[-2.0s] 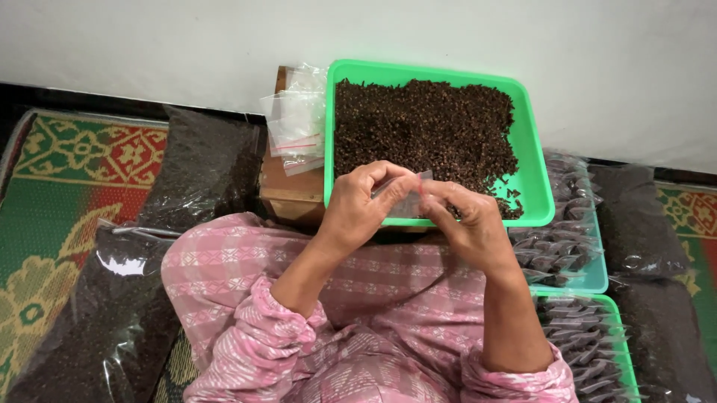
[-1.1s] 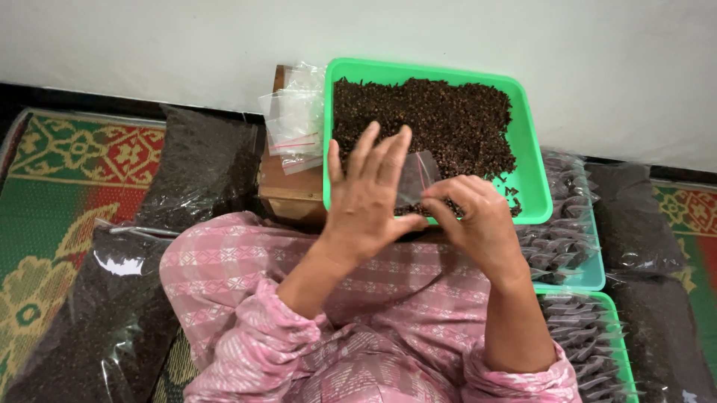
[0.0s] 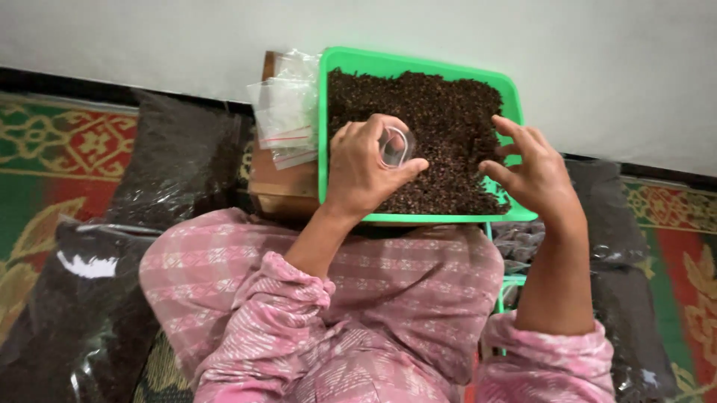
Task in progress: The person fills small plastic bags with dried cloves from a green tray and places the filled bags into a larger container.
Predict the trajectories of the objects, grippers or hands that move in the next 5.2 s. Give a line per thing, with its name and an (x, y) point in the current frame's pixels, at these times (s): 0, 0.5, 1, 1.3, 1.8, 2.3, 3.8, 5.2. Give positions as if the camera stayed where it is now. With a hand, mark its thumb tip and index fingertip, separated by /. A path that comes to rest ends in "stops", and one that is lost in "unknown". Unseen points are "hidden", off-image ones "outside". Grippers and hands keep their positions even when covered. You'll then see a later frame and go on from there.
small clear zip bag: (394, 147) (391, 149) (397, 142) (416, 119) (410, 128) stops
left hand: (425, 167)/(402, 134) (421, 165)/(395, 139) (417, 160)/(393, 138) (431, 138)/(407, 124) (423, 138)/(401, 122) (421, 150)/(402, 121) (423, 149)/(404, 127) (427, 150)/(403, 127)
right hand: (485, 169)/(497, 120) (453, 145)/(473, 100) (436, 154)/(434, 142) (447, 126)/(445, 104) (413, 121)/(404, 100) (479, 197)/(484, 153) (450, 138)/(443, 105) (442, 132)/(438, 107)

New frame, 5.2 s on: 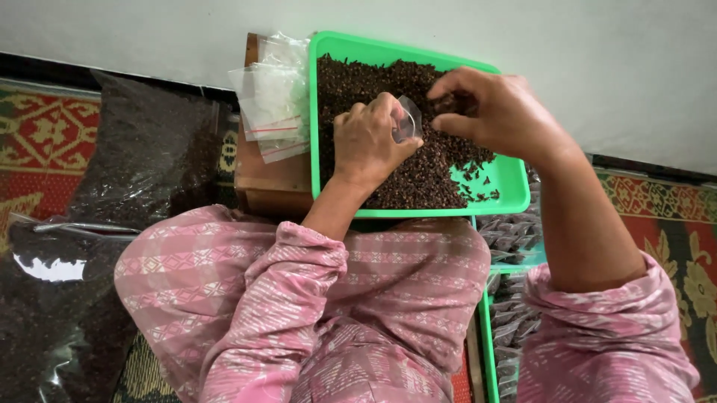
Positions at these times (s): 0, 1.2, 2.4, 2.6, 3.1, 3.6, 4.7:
small clear zip bag: (406, 120) (404, 121) (396, 117) (400, 111) (421, 105) (419, 116) (470, 143)
left hand: (420, 142)/(396, 119) (412, 142)/(395, 119) (411, 133)/(390, 113) (421, 135)/(392, 107) (428, 135)/(417, 120) (423, 140)/(414, 121) (464, 140)/(469, 123)
right hand: (438, 125)/(434, 99) (421, 124)/(419, 101) (399, 135)/(409, 121) (411, 125)/(411, 119) (450, 110)/(446, 101) (447, 125)/(439, 116) (485, 133)/(488, 127)

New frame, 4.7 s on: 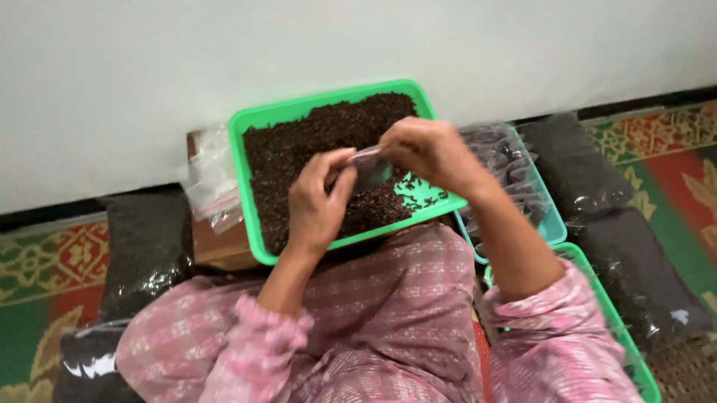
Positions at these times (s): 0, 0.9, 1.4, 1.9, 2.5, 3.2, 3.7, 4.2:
small clear zip bag: (369, 167) (450, 133) (466, 126) hidden hidden hidden hidden hidden
small clear zip bag: (211, 186) (211, 186) (211, 186) (211, 186) (211, 186) (199, 198) (266, 208) (326, 192)
left hand: (354, 169)/(353, 154) (347, 197)/(351, 187) (339, 203)/(350, 191) (282, 236)/(293, 224) (197, 197)/(185, 207) (189, 207)/(183, 208) (267, 217)/(266, 183) (322, 208)/(306, 172)
right hand: (382, 153)/(379, 148) (463, 124)/(461, 123) (471, 124)/(478, 112) (400, 179)/(394, 175) (395, 183)/(389, 178) (392, 182)/(385, 180) (365, 191)/(367, 150) (349, 178)/(354, 143)

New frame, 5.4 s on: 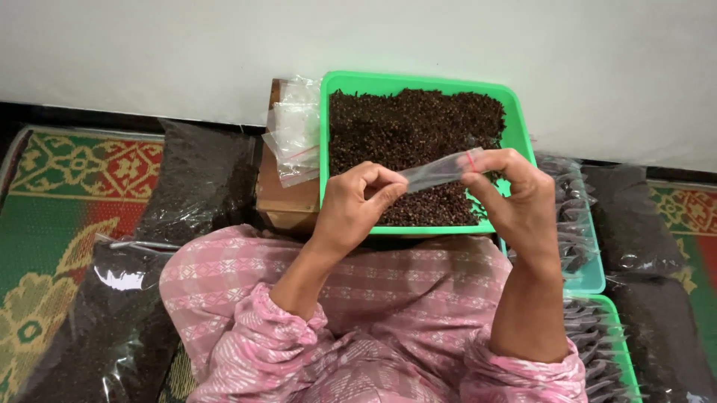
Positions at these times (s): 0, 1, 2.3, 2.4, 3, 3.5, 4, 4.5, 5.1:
small clear zip bag: (437, 171) (410, 167) (386, 157) (389, 157) (385, 150) (391, 147) (394, 148) (393, 150) (388, 147)
left hand: (409, 187)/(406, 181) (416, 187)/(406, 145) (421, 159)/(401, 166) (428, 167)/(408, 168) (408, 157)/(386, 156) (404, 158)/(378, 153) (400, 162)/(379, 156) (394, 160)/(375, 155) (397, 151)/(374, 157)
right hand: (457, 177)/(465, 173) (405, 186)/(423, 189) (412, 173)/(418, 142) (417, 168)/(421, 138) (448, 212)/(458, 169) (416, 176)/(408, 151) (399, 156)/(392, 135) (389, 156)/(383, 127) (393, 196)/(397, 166)

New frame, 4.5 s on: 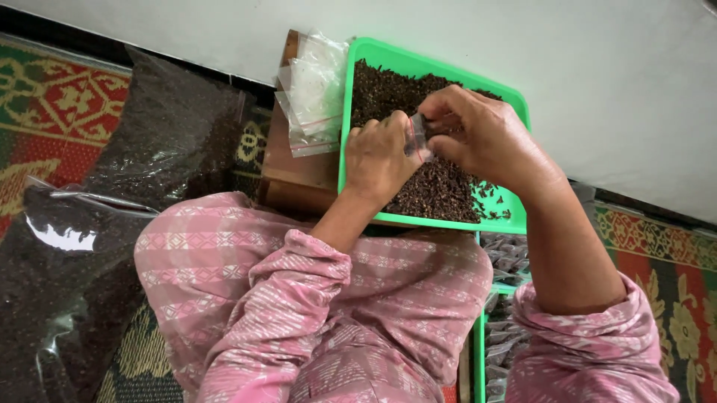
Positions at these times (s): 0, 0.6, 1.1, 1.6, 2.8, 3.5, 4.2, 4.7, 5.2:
small clear zip bag: (417, 138) (413, 134) (415, 137) (413, 133) (412, 131) (412, 130) (432, 113) (438, 138) (454, 147)
left hand: (418, 148)/(402, 140) (423, 140)/(401, 142) (419, 150)/(399, 146) (421, 153)/(403, 137) (424, 150)/(400, 125) (422, 150)/(400, 126) (437, 150)/(413, 105) (444, 164)/(434, 141) (468, 135)/(468, 139)
right hand: (426, 145)/(426, 113) (408, 186)/(417, 155) (435, 146)/(435, 120) (459, 149)/(453, 117) (445, 135)/(445, 103) (439, 140)/(441, 120) (457, 121)/(459, 112) (454, 162)/(445, 138) (474, 145)/(474, 133)

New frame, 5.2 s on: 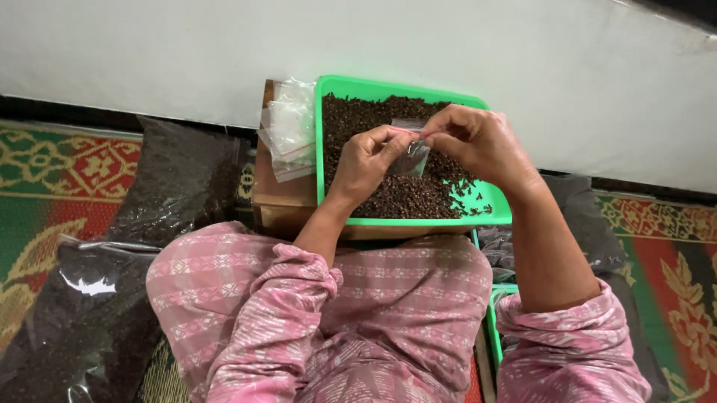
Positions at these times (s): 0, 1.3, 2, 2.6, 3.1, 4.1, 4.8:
small clear zip bag: (408, 148) (414, 147) (410, 148) (542, 138) (497, 167) (516, 161) hidden
left hand: (415, 134)/(418, 139) (407, 126)/(424, 135) (438, 161)/(426, 138) (414, 202)/(422, 191) (405, 199)/(413, 190) (409, 194)/(416, 186) (383, 202)/(397, 184)
right hand: (426, 144)/(424, 133) (432, 135)/(437, 136) (430, 135)/(430, 132) (560, 135)/(560, 137) (504, 167)/(502, 170) (535, 157)/(533, 148) (471, 187)/(466, 183)

